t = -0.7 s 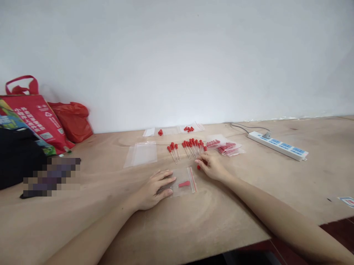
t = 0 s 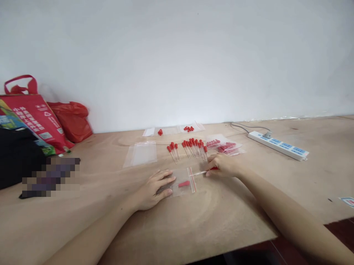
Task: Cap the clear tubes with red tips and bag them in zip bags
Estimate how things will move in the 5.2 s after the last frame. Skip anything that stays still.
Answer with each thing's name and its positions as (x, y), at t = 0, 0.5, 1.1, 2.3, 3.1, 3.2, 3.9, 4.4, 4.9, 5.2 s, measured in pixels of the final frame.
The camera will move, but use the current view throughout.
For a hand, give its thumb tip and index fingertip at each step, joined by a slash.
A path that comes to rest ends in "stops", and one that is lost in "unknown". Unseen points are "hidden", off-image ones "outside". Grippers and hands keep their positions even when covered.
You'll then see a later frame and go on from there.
clear tube with red tip: (206, 172) (210, 170) (191, 177) (180, 180) hidden hidden hidden hidden hidden hidden
clear tube with red tip: (206, 152) (206, 152) (206, 152) (208, 154) (185, 174) (181, 174) (179, 174) (179, 174) hidden hidden
clear tube with red tip: hidden hidden hidden hidden (204, 149) (204, 149) (203, 148) (201, 157) (186, 172) hidden
left hand: (171, 191)/(176, 179) (171, 191)/(176, 179) (172, 191)/(177, 179) (168, 191)/(175, 179) (169, 190)/(173, 168) (169, 190)/(173, 170) (169, 192)/(177, 180) (169, 192)/(177, 178) (169, 191)/(176, 177) (168, 191)/(177, 181)
right hand: (205, 175)/(204, 175) (209, 173)/(210, 174) (192, 181)/(190, 177) (205, 156)/(213, 142) (188, 171)/(187, 175) (189, 172)/(188, 178) (203, 149)/(202, 144) (199, 156)/(206, 147) (189, 170)/(189, 166) (197, 161)/(194, 156)

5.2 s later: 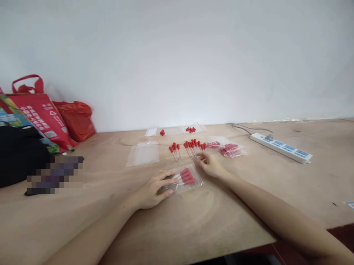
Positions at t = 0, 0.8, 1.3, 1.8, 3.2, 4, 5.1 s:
clear zip bag: (184, 179) (184, 177) (185, 177) (184, 177) (178, 161) (151, 155) (151, 155)
clear zip bag: hidden hidden hidden hidden (143, 152) (149, 181) (184, 190)
clear tube with red tip: (205, 149) (207, 155) (204, 163) (189, 174) hidden hidden hidden
clear tube with red tip: hidden (203, 151) (203, 151) (203, 151) (203, 151) (194, 148) (208, 162)
left hand: (171, 191)/(179, 181) (171, 192)/(180, 178) (171, 191)/(180, 178) (171, 191)/(179, 176) (149, 164)/(148, 157) (172, 211)/(167, 207) (181, 206)/(186, 186)
right hand: (199, 161)/(196, 156) (204, 153)/(211, 143) (201, 161)/(206, 154) (191, 169)/(194, 167) (190, 157)/(193, 159) (191, 150)/(191, 148) (209, 155)/(212, 151)

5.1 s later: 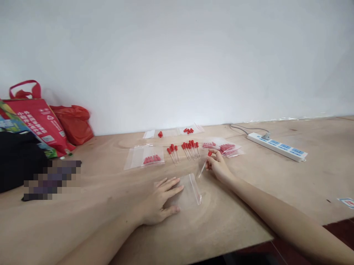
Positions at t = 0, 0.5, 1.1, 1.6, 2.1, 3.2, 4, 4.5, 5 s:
clear zip bag: (181, 191) (180, 187) (178, 183) (178, 181) stops
clear tube with red tip: (206, 163) (196, 170) (188, 181) (185, 182) (182, 186) stops
clear tube with red tip: hidden hidden (198, 150) (198, 150) (198, 150) (197, 165) (183, 181) (180, 181) (180, 181)
left hand: (178, 207)/(183, 187) (179, 201)/(181, 180) (177, 196)/(179, 177) (172, 194)/(176, 180) (172, 194)/(179, 185) (172, 196)/(178, 177) (172, 196)/(178, 178) (172, 196)/(180, 186) (172, 197)/(179, 186)
right hand: (206, 156)/(209, 152) (197, 164)/(202, 160) (193, 183)/(195, 176) (193, 180)/(195, 179) (195, 163)/(196, 167) (196, 161)/(201, 158) (190, 175)/(188, 173) (197, 151)/(197, 148) unknown

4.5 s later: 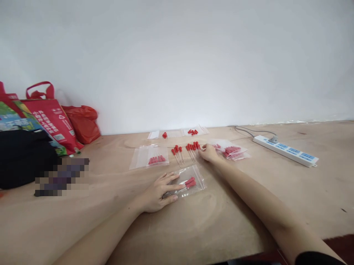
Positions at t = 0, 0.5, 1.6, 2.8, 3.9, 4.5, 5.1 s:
clear tube with red tip: (200, 151) hidden (189, 175) (186, 184) hidden hidden hidden
clear tube with red tip: hidden hidden (201, 151) hidden (203, 163) (196, 170) (186, 179)
left hand: (177, 197)/(185, 187) (177, 198)/(184, 187) (177, 197)/(183, 176) unknown

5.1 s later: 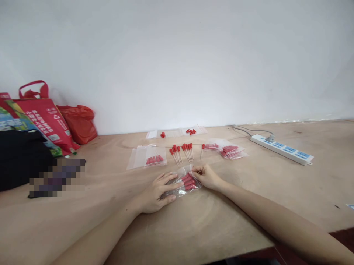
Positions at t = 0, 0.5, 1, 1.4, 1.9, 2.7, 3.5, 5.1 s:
clear zip bag: (183, 182) (184, 181) (184, 181) (183, 182) (183, 181) (184, 182) (177, 175) (156, 155)
clear tube with red tip: (202, 151) (203, 150) (202, 156) (201, 162) (189, 172) (184, 177) hidden hidden
left hand: (174, 197)/(184, 185) (174, 198)/(184, 184) (174, 198)/(183, 184) (175, 198)/(183, 184) (174, 196)/(183, 184) (174, 198)/(185, 188) (173, 175)/(175, 168) unknown
right hand: (188, 175)/(190, 180) (201, 152)/(202, 149) unknown

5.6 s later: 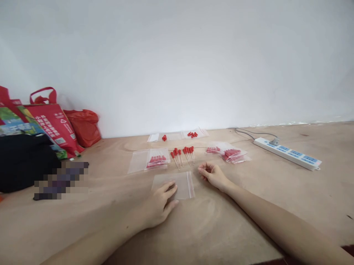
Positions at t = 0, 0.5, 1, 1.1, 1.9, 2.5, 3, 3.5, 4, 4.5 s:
clear zip bag: (174, 186) (176, 185) (177, 184) (177, 184) (181, 182) (180, 180) (183, 179) stops
clear tube with red tip: (194, 153) (194, 153) (194, 151) (201, 154) (201, 168) (192, 177) (189, 184) (188, 183) (188, 188) (188, 188)
left hand: (175, 200)/(180, 188) (179, 207)/(187, 190) (173, 209)/(182, 195) (176, 210)/(184, 194) (181, 208)/(188, 191) unknown
right hand: (196, 169)/(201, 172) (195, 155)/(194, 155) (194, 150)/(196, 145) (200, 153)/(205, 142) (203, 164)/(207, 160) (199, 177)/(199, 175) (198, 181)/(198, 186) (197, 179)/(204, 181) (199, 158)/(200, 157) unknown

